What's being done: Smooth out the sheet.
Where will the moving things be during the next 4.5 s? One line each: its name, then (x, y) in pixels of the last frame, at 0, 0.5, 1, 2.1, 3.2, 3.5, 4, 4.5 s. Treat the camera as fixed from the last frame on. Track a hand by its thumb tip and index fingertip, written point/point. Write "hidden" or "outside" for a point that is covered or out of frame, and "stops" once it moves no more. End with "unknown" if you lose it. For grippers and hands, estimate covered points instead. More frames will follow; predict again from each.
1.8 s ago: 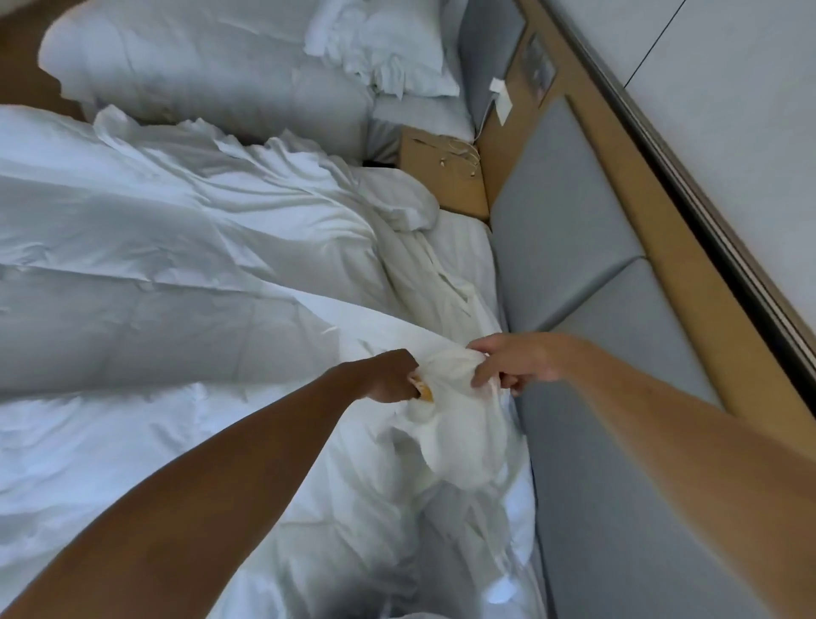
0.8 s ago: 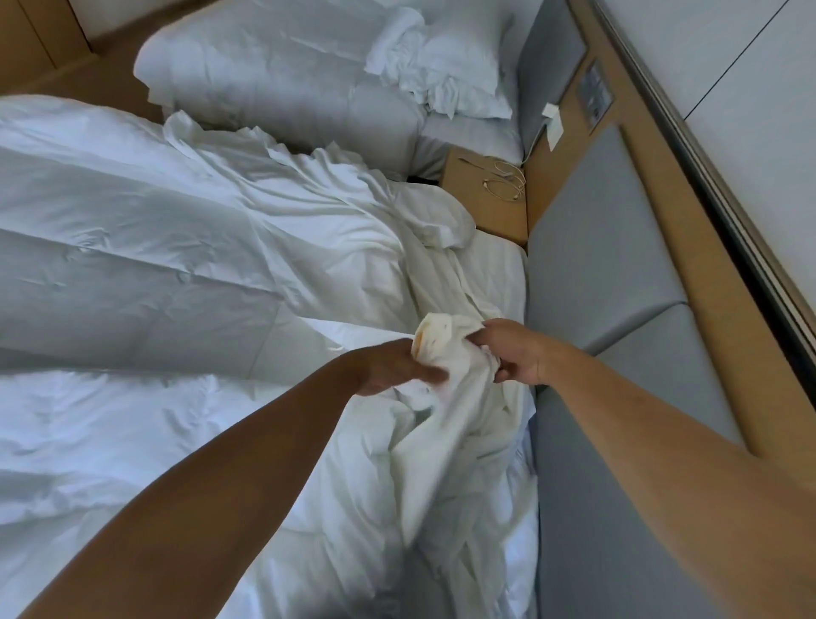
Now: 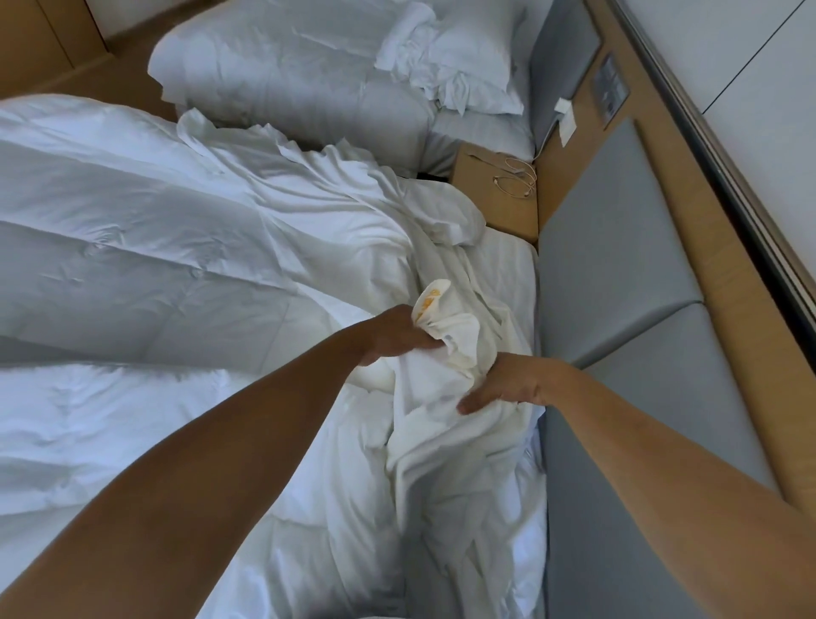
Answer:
white crumpled sheet: (427, 313) (450, 310) (452, 312) (460, 338) (489, 362) (481, 350) (459, 339) (489, 340)
left hand: (445, 346)/(442, 338) (443, 349)/(452, 331) (460, 393)/(452, 363) (422, 330)/(419, 337) (465, 359)/(453, 355) (477, 403)/(474, 392) (430, 395)/(445, 403) (446, 405)/(470, 401)
right hand: (456, 412)/(450, 378) (471, 324)/(472, 327) (472, 326)/(471, 325) (551, 500)/(559, 503) (606, 600)/(615, 556) (540, 329)/(531, 324) (463, 438)/(452, 434) (485, 391)/(476, 381)

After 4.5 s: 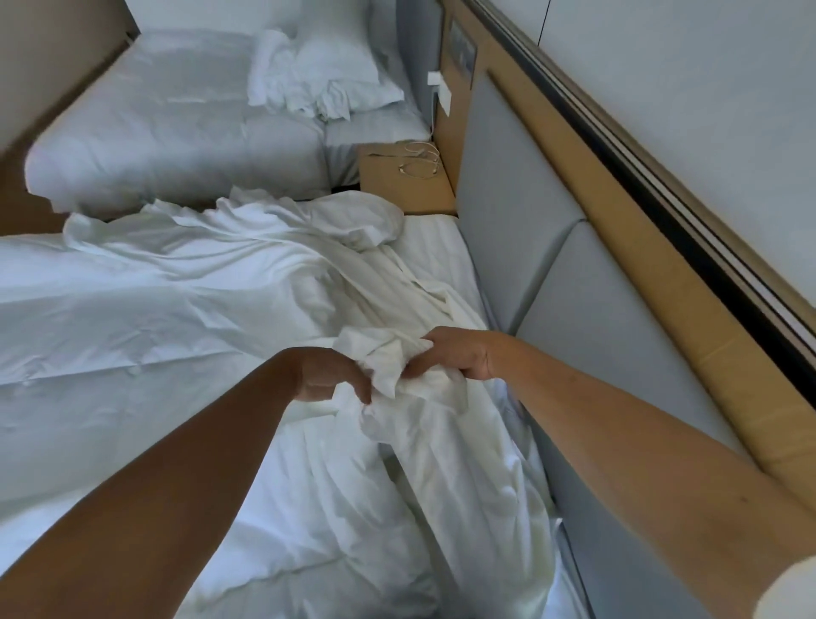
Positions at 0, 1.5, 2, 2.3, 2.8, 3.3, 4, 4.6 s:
white crumpled sheet: (389, 332) (360, 352) (359, 343) (358, 342) (359, 345) (357, 339) stops
left hand: (367, 409)/(389, 395) (379, 415)/(384, 393) (368, 380)/(372, 368) (371, 418)/(372, 399) (353, 364)/(355, 358) (373, 394)/(375, 372) (339, 377)/(339, 364) (356, 399)/(358, 367)
right hand: (400, 380)/(398, 372) (396, 403)/(389, 384) (397, 408)/(388, 379) (379, 359)/(376, 353) (375, 412)/(381, 378) (379, 361)/(386, 360) (371, 395)/(380, 369) (391, 402)/(387, 379)

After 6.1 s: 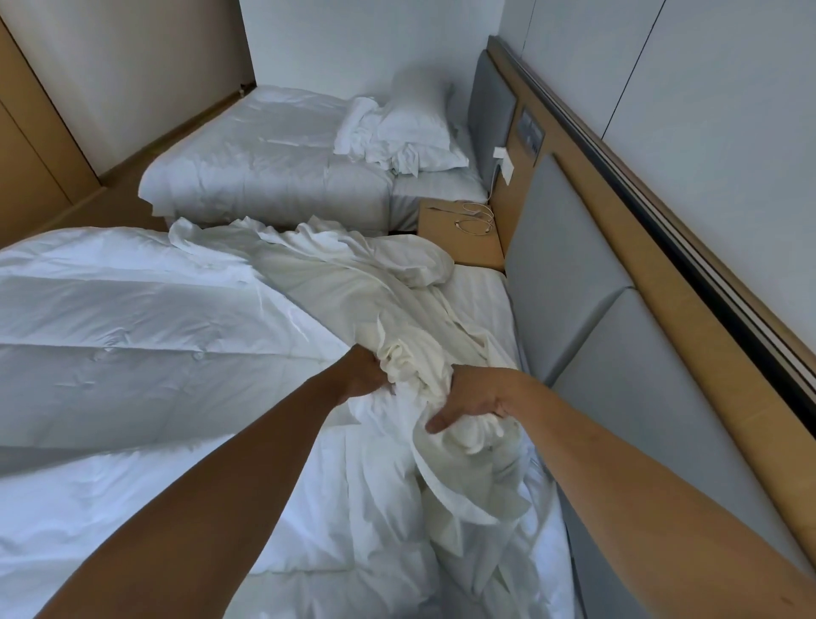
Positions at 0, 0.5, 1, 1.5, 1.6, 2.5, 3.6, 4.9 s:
white crumpled sheet: (408, 345) (412, 342) (412, 338) (408, 326) (408, 324) (410, 327) (406, 330) (411, 325)
left hand: (387, 379)/(388, 380) (405, 374)/(408, 372) (419, 410)/(428, 391) (404, 372)/(397, 365) (410, 384)/(412, 372) (415, 383)/(416, 372) (410, 410)/(412, 397) (420, 381)/(421, 376)
right hand: (422, 433)/(425, 394) (423, 392)/(425, 374) (420, 378)/(417, 365) (449, 405)/(434, 384) (432, 382)/(428, 366) (422, 374)/(426, 366) (420, 379)/(423, 381) (427, 370)/(424, 359)

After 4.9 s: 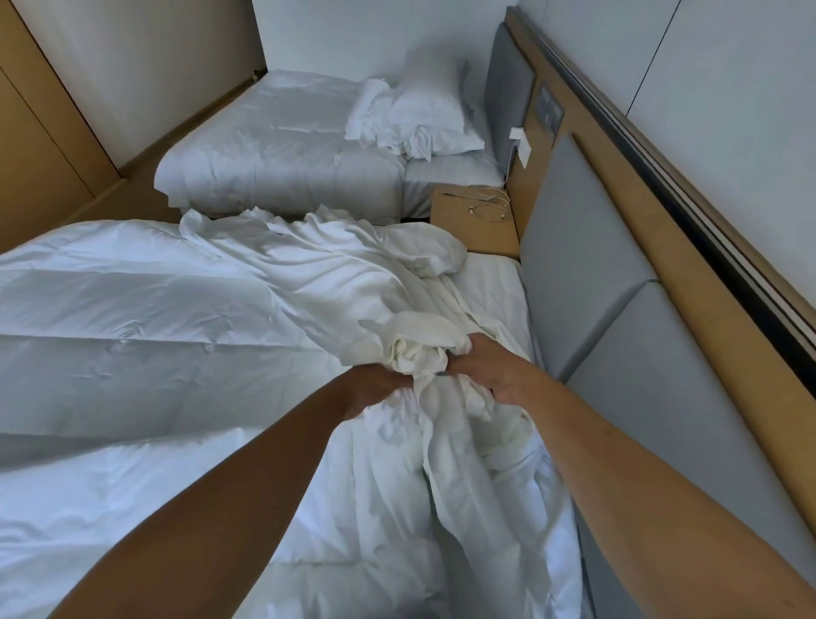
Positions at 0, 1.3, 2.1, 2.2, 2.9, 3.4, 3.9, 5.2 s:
white crumpled sheet: (411, 325) (427, 338) (422, 329) (417, 325) (416, 323) (412, 322) (420, 330) (418, 332)
left hand: (419, 385)/(421, 378) (441, 416)/(444, 403) (439, 425)/(444, 412) (429, 413)/(430, 395) (442, 422)/(433, 410) (450, 398)/(438, 387) (416, 423)/(418, 413) (407, 417)/(431, 407)
right hand: (426, 374)/(425, 360) (449, 405)/(450, 387) (462, 392)/(459, 383) (460, 407)/(456, 391) (469, 383)/(464, 373) (464, 385)/(451, 368) (476, 413)/(453, 393) (482, 417)/(457, 397)

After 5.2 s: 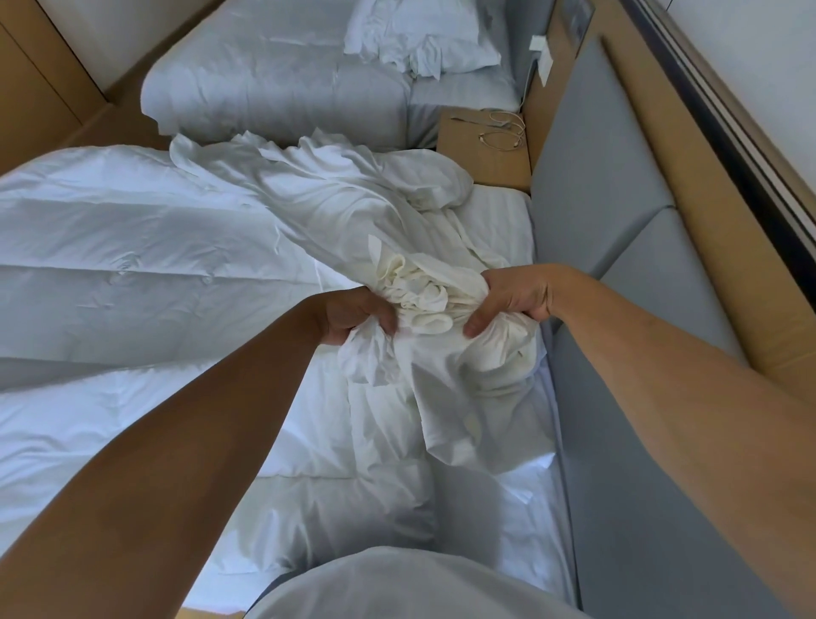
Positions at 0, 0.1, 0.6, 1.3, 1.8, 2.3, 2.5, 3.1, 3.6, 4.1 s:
white crumpled sheet: (405, 253) (405, 253) (392, 247) (392, 245) (387, 246) (391, 252) (388, 255) (416, 272) (423, 281) (411, 291)
left hand: (392, 340)/(417, 331) (389, 346)/(412, 334) (385, 346)/(404, 335) (394, 350)/(387, 343) (412, 344)/(409, 342) (446, 395)/(433, 400) (432, 454)/(458, 429) (507, 439)/(508, 415) (473, 416)/(477, 409) (446, 392)/(468, 409)
right hand: (468, 340)/(445, 322) (464, 334)/(444, 314) (450, 340)/(429, 329) (453, 330)/(440, 311) (447, 349)/(435, 331) (475, 358)/(477, 349) (505, 354)/(500, 361) (543, 392)/(549, 352) (433, 437)/(494, 387) (424, 422)/(451, 410)

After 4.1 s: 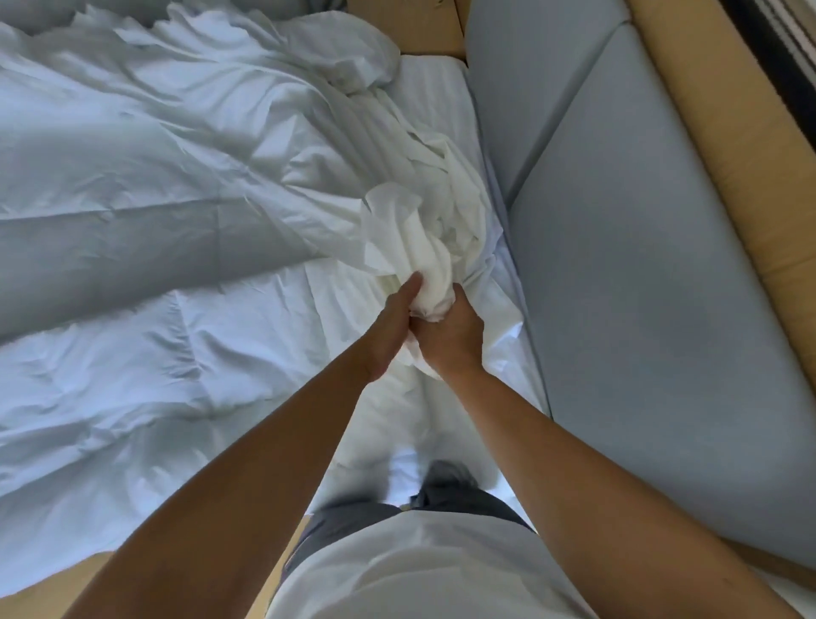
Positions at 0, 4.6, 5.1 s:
white crumpled sheet: (357, 166) (278, 200) (284, 198)
right hand: (400, 310)/(425, 293) (378, 365)/(369, 383) (350, 352)/(362, 357)

